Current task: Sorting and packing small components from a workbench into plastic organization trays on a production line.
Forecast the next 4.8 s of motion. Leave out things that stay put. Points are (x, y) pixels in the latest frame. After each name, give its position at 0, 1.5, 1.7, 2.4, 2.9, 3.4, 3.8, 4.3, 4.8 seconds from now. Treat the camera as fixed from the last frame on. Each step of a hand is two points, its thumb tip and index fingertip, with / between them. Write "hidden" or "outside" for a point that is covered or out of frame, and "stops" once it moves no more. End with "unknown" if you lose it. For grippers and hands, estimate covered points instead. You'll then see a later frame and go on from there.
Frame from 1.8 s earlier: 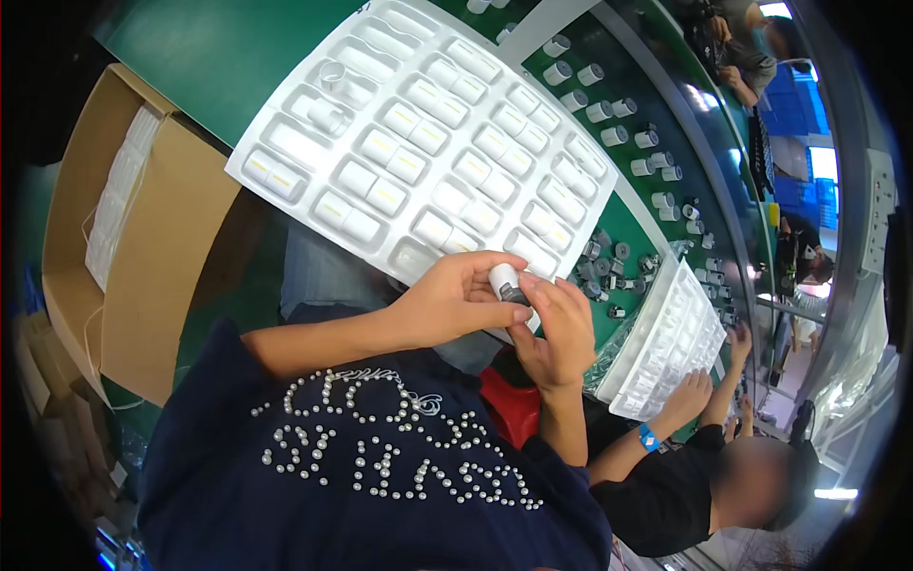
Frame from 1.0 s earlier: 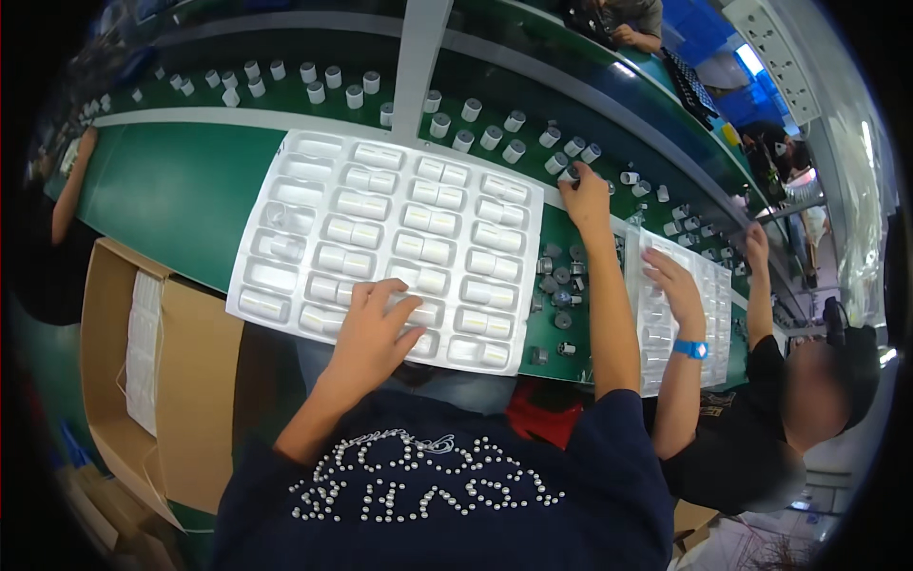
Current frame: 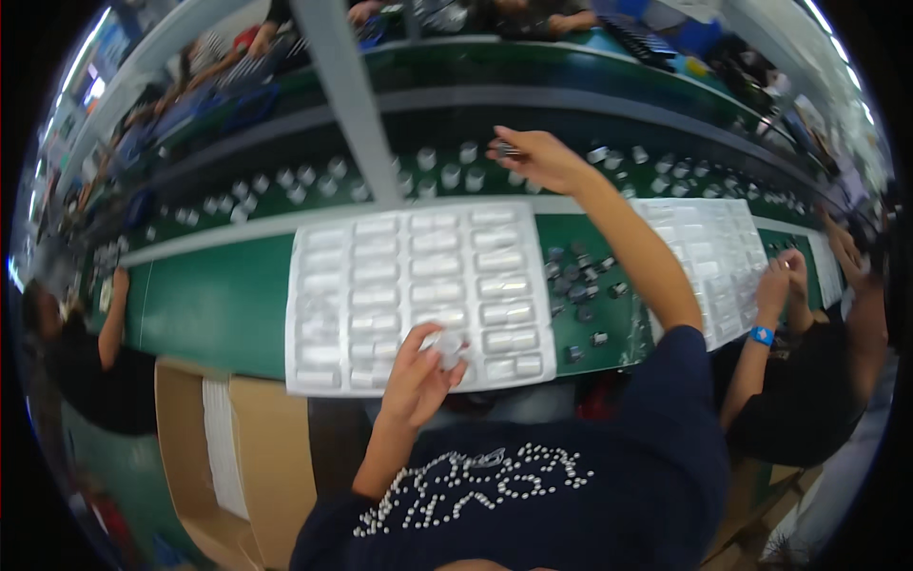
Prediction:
grey plug insert: (508, 148) (464, 350) (452, 357) hidden hidden hidden hidden hidden hidden
white cylindrical shell: (385, 351) (385, 351) (385, 351) (387, 343) (396, 353) (423, 350) (434, 352) (442, 352) (447, 351)
grey plug insert: hidden hidden hidden hidden (586, 163) (468, 323) (454, 350) (459, 347) (459, 358)
left hand: (434, 348)/(443, 322) (472, 359)/(451, 305) (473, 365)/(464, 321) (400, 359)/(393, 335) (384, 359)/(393, 334) (417, 354)/(422, 333) (427, 353)/(430, 336) (437, 354)/(447, 337) (459, 360)/(460, 333)
right hand: (504, 131)/(497, 145) (476, 358)/(472, 334) (467, 368)/(453, 346) (606, 170)/(606, 147) (599, 162)/(591, 159) (476, 302)/(452, 311) (464, 365)/(457, 333) (474, 363)/(464, 332) (461, 369)/(453, 339)

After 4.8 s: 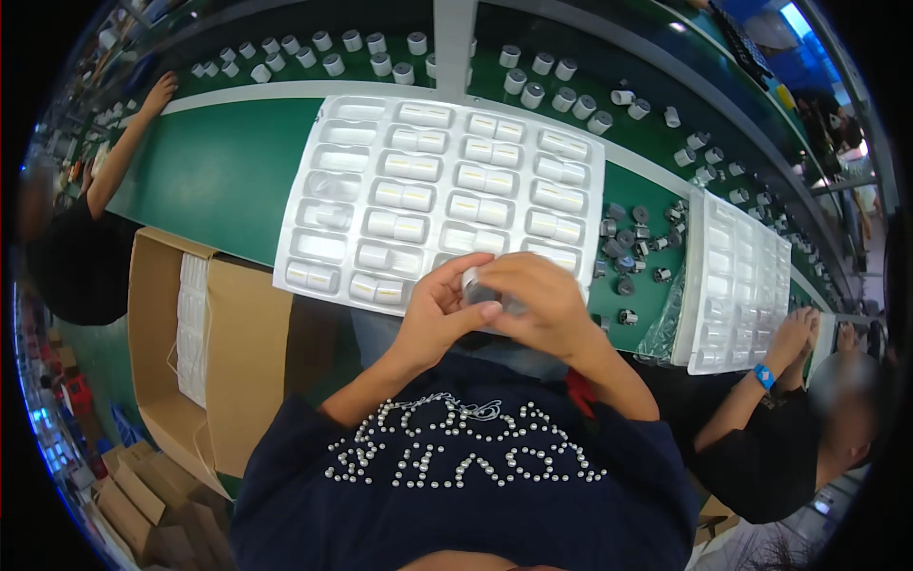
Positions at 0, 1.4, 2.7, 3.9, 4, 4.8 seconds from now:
white cylindrical shell: (364, 288) (367, 287) (413, 305) hidden hidden hidden
grey plug insert: hidden (614, 48) (444, 294) hidden hidden hidden
white cylindrical shell: (389, 294) (389, 294) hidden (396, 302) (394, 296) (423, 288)
left hand: (485, 298)/(492, 265) (376, 308)/(373, 276) (414, 309)/(429, 270) (415, 304)/(410, 278) (407, 304)/(401, 277) (405, 294)/(427, 257)
right hand: (485, 308)/(487, 274) (618, 28)/(607, 28) (453, 317)/(443, 266) (672, 75)/(676, 72) (681, 75)/(691, 76) (636, 84)/(613, 85)

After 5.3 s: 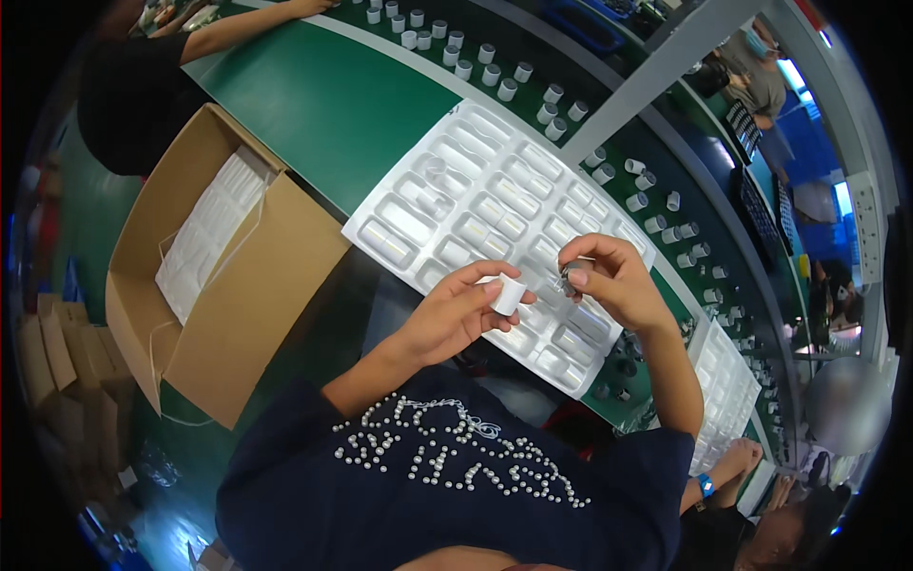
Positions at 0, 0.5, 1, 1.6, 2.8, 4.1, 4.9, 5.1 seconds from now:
white cylindrical shell: (506, 295) (501, 293) (509, 297) (515, 312) hidden hidden hidden hidden
grey plug insert: (573, 276) (549, 254) (529, 299) hidden hidden hidden hidden hidden
white cylindrical shell: (455, 254) (455, 254) (455, 254) (455, 254) (444, 248) (529, 300) (520, 312) (572, 293)
grey plug insert: hidden hidden hidden hidden hidden (573, 299) (653, 261) (660, 257)
left hand: (492, 284)/(516, 270) (492, 297)/(503, 263) (509, 310)/(525, 279) (533, 335)/(547, 290) (441, 263)/(441, 234) (525, 302)/(543, 280) (537, 322)/(550, 304) (536, 344)/(549, 310)
right hand: (572, 278)/(557, 260) (550, 276)/(547, 236) (526, 316)/(529, 276) (518, 343)/(523, 306) (672, 233)/(679, 240) (572, 319)/(595, 261) (531, 340)/(539, 308) (524, 352)/(526, 319)

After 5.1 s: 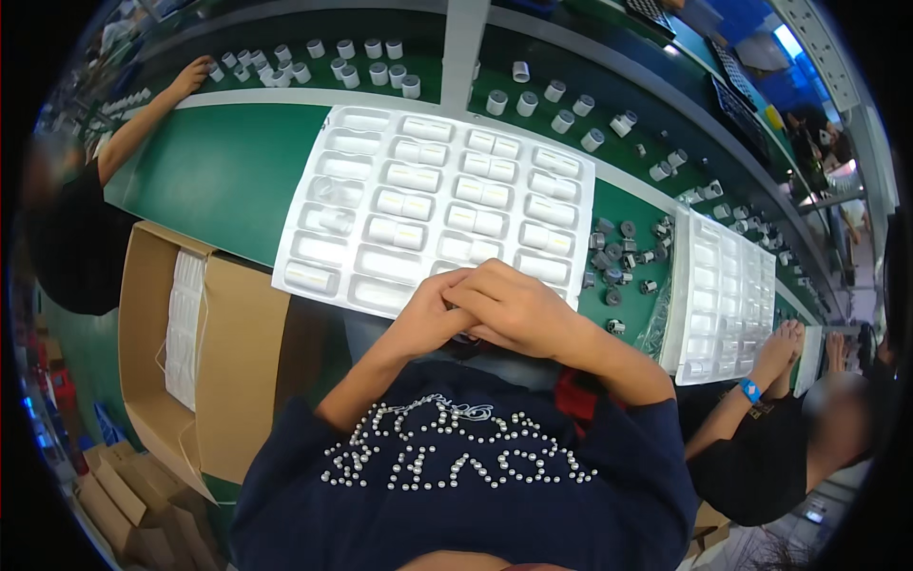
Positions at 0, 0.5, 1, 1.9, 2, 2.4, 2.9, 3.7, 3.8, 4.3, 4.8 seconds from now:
white cylindrical shell: (507, 245) (620, 152) hidden hidden hidden hidden hidden hidden hidden hidden hidden
grey plug insert: (599, 167) (624, 147) hidden hidden hidden hidden hidden hidden hidden hidden hidden
white cylindrical shell: (381, 230) (372, 228) (364, 226) (454, 267) (454, 273) (467, 293) (468, 296) (593, 156) (639, 152) hidden hidden
grey plug insert: hidden hidden hidden (501, 237) (494, 249) (492, 285) (487, 302) (598, 150) (642, 147) hidden hidden
left hand: (487, 315)/(493, 273) (390, 251)/(389, 219) (371, 232)/(366, 207) (435, 260)/(463, 250) (436, 262)/(466, 258) (455, 269)/(485, 284) (460, 271)/(490, 283) (442, 261)/(431, 216) (417, 248)/(406, 212) (408, 248)/(402, 225) (407, 236)/(410, 218)
right hand: (470, 329)/(453, 297) (611, 156)/(622, 139) (622, 144)/(625, 125) (500, 257)/(490, 222) (497, 267)/(490, 231) (493, 310)/(486, 270) (494, 324)/(488, 287) (588, 168)/(603, 145) (624, 150)/(638, 139) (614, 139)/(621, 130) (634, 122)/(632, 112)

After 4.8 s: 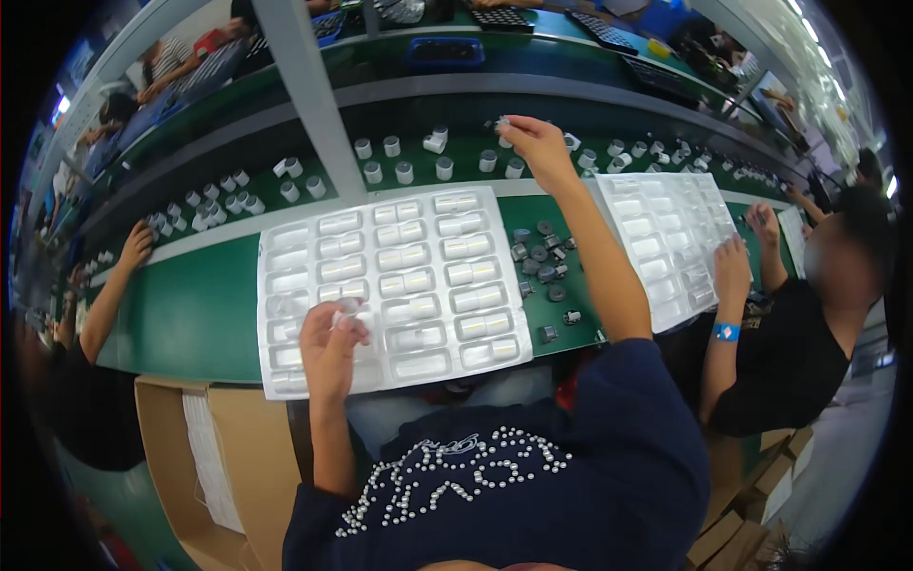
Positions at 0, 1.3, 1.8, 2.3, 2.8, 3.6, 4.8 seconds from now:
white cylindrical shell: (347, 321) (416, 297) (538, 148) hidden hidden hidden hidden
grey plug insert: (502, 127) (429, 298) (539, 140) hidden hidden hidden hidden
white cylindrical shell: (331, 293) (331, 293) (325, 296) (319, 300) (340, 317) (380, 324) (392, 326)
grey plug insert: hidden hidden hidden hidden (449, 153) (381, 292) (398, 318)
left hand: (347, 319)/(345, 303) (424, 310)/(412, 276) (338, 296)/(325, 273) (328, 311)/(312, 289) (333, 321)/(335, 293) (367, 330)/(378, 303) (382, 324)/(395, 298)
right hand: (506, 131)/(504, 123) (439, 297)/(420, 273) (540, 155)/(541, 136) (453, 132)/(444, 125) (437, 135)/(433, 153) (377, 276)/(368, 286) (414, 330)/(382, 289)

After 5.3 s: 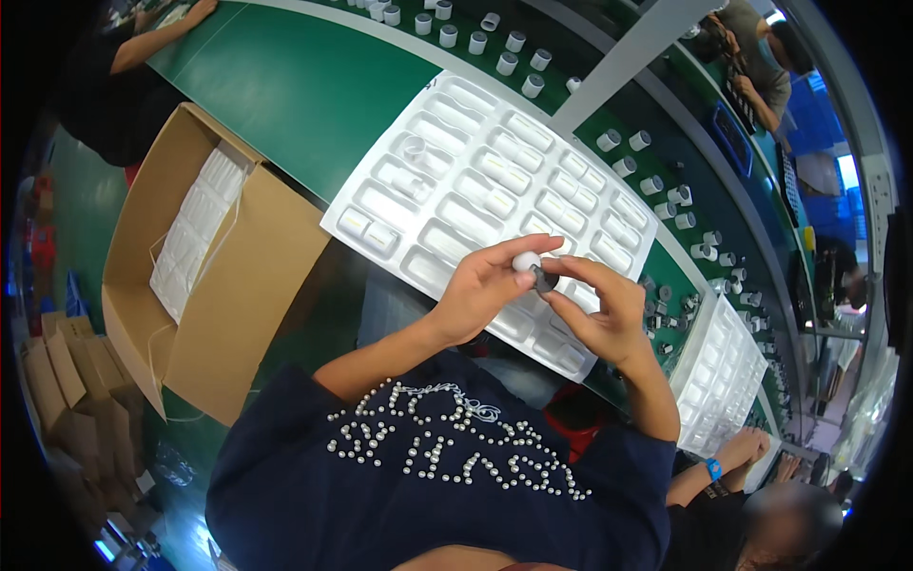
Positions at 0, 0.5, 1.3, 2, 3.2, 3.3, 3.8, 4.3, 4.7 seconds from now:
white cylindrical shell: (526, 264) (602, 214) hidden hidden hidden hidden hidden hidden hidden
grey plug insert: (545, 278) (605, 211) hidden hidden hidden hidden hidden hidden hidden
white cylindrical shell: (498, 204) (498, 204) (498, 204) (507, 262) (525, 284) (525, 283) (539, 278) hidden hidden
left hand: (533, 279)/(552, 239) (547, 244)/(557, 193) (502, 209)/(509, 188) (494, 253)/(515, 245) (521, 288)/(541, 263) (523, 288)/(543, 261) (550, 296)/(563, 241) (494, 188)/(512, 168) (485, 178)/(494, 152)
right hand: (551, 296)/(559, 259) (604, 222)/(616, 194) (657, 158)/(660, 142) (677, 127)/(675, 117) (546, 310)/(565, 281) (545, 310)/(565, 282) (546, 301)/(555, 275) (687, 179)/(698, 171) (709, 207)/(714, 208)

